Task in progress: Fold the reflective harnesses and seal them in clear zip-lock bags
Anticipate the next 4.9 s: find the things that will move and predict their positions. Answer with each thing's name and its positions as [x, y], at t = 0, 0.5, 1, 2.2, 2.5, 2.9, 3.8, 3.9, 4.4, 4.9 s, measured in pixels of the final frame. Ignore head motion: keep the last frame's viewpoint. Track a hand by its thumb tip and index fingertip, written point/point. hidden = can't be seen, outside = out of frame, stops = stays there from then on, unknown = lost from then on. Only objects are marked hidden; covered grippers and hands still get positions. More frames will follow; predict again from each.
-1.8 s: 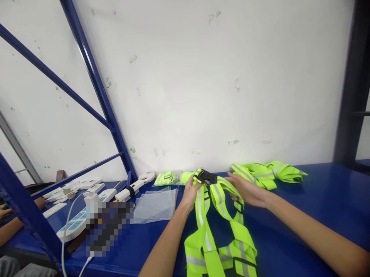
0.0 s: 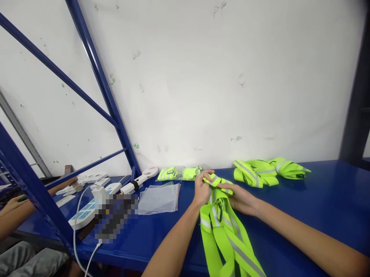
neon yellow reflective harness: [224, 219] [224, 218] [223, 211] [219, 199] [220, 196] [221, 187] [218, 183] [219, 183] [222, 179] [213, 184]
left hand: [212, 184]/[211, 183] [207, 173]/[213, 166] unknown
right hand: [219, 183]/[215, 183] [220, 194]/[213, 178] [227, 188]/[213, 176] [224, 179]/[217, 178] [220, 185]/[218, 183] [223, 184]/[222, 170] [226, 183]/[219, 167] [226, 183]/[219, 167] [230, 177]/[225, 162] [224, 185]/[212, 175]

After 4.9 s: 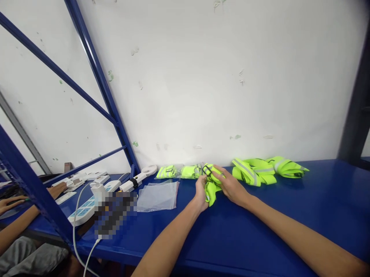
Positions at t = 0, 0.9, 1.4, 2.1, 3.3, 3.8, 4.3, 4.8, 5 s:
neon yellow reflective harness: [211, 182] [216, 182] [218, 179] [214, 189] [229, 178] [225, 179] [222, 179] stops
clear zip-lock bag: [157, 196] [157, 196] [157, 196] [160, 195] [193, 192] [193, 192] [193, 194] [191, 190] [189, 189]
right hand: [223, 184]/[211, 174] [220, 184]/[214, 174] [218, 181]/[220, 168] [225, 194]/[216, 196] [230, 176]/[231, 172] [225, 175]/[226, 174] [223, 175]/[226, 176] [224, 179]/[225, 172] [224, 184]/[223, 175]

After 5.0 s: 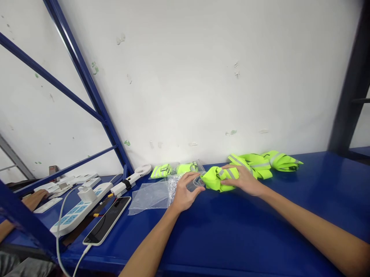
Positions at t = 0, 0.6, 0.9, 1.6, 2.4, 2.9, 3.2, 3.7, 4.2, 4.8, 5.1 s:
neon yellow reflective harness: [219, 178] [224, 181] [225, 185] [225, 179] [223, 182] [224, 183] [222, 188] [225, 183] [220, 183] [216, 180] [211, 186]
left hand: [205, 188]/[202, 175] [208, 194]/[203, 174] [213, 200]/[210, 182] [206, 197]/[204, 177] [212, 201]/[204, 176] [211, 195]/[205, 174] [214, 200]/[209, 175] [211, 195]/[211, 174] [216, 199]/[207, 168] [215, 204]/[207, 170] [209, 200]/[203, 174]
right hand: [221, 181]/[219, 172] [224, 176]/[224, 173] [222, 177]/[222, 177] [223, 171]/[226, 173] [221, 174]/[224, 172] [221, 174]/[222, 176] [218, 177]/[219, 176] [222, 173]/[219, 175] [219, 178]/[218, 169] [213, 181]/[215, 169] [213, 197]/[211, 175]

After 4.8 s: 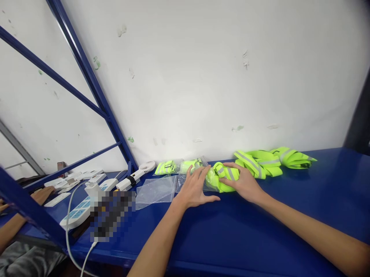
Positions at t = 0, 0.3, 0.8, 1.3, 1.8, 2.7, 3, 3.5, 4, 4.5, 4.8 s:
neon yellow reflective harness: [222, 177] [217, 183] [221, 181] [218, 188] [212, 192] [215, 189] [214, 193] [214, 186] [206, 181] [204, 181] [203, 178]
clear zip-lock bag: [196, 183] [193, 179] [196, 183] [195, 187] [194, 189] [194, 187] [195, 188] [199, 184] [200, 181] [202, 181] [205, 179]
left hand: [221, 201]/[212, 167] [215, 197]/[208, 171] [220, 202]/[210, 175] [219, 195]/[215, 180] [210, 195]/[209, 179] [207, 192]/[211, 180] [209, 191]/[212, 182] [223, 192]/[219, 178] [216, 187]/[214, 175] [224, 202]/[219, 170] [212, 185]/[216, 171]
right hand: [219, 177]/[220, 165] [219, 194]/[217, 172] [222, 186]/[219, 169] [221, 193]/[214, 186] [231, 201]/[209, 192] [227, 198]/[215, 179] [223, 195]/[214, 195] [221, 186]/[214, 188] [217, 206]/[209, 186] [223, 189]/[213, 177] [226, 186]/[218, 171]

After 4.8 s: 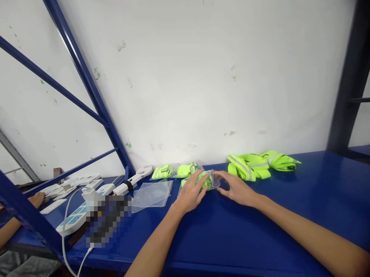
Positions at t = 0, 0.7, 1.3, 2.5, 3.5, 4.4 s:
neon yellow reflective harness: [198, 182] [197, 184] [198, 199] [197, 196] stops
clear zip-lock bag: [199, 182] [195, 184] [198, 196] [198, 194] stops
left hand: [206, 188]/[209, 174] [207, 185]/[208, 171] [215, 182]/[214, 182] [207, 173]/[209, 175] [213, 176]/[211, 180] [211, 178]/[212, 182]
right hand: [219, 188]/[211, 174] [215, 181]/[213, 183] [214, 179]/[213, 182] [211, 185]/[212, 189] [211, 185]/[214, 188] [211, 182]/[211, 186]

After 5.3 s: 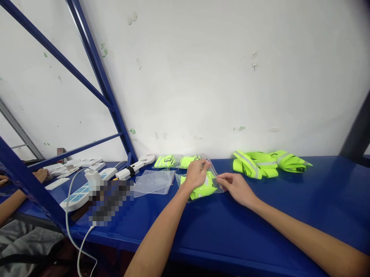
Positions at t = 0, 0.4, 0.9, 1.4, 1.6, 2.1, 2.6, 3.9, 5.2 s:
neon yellow reflective harness: [200, 186] [200, 186] [202, 187] [202, 183] [201, 183] [209, 189] [210, 184] [189, 150] [189, 150]
clear zip-lock bag: [201, 183] [201, 182] [203, 184] [202, 180] [202, 180] [210, 186] [209, 182] [190, 150] [190, 150]
neon yellow reflective harness: [255, 164] [255, 164] [255, 164] [255, 164] [255, 164] [255, 164] [255, 164] [218, 193] [211, 217]
left hand: [210, 163]/[210, 169] [211, 164]/[212, 169] [213, 163]/[214, 170] [204, 157]/[206, 164] [203, 156]/[205, 164] [221, 168]/[220, 173] [212, 167]/[217, 159] [200, 164]/[200, 166] [194, 164]/[197, 169]
right hand: [216, 178]/[217, 183] [218, 179]/[219, 184] [218, 176]/[221, 183] [219, 175]/[225, 185] [219, 175]/[227, 186] [223, 172]/[227, 182] [222, 170]/[220, 176] [229, 158]/[227, 159] [225, 206]/[208, 185]

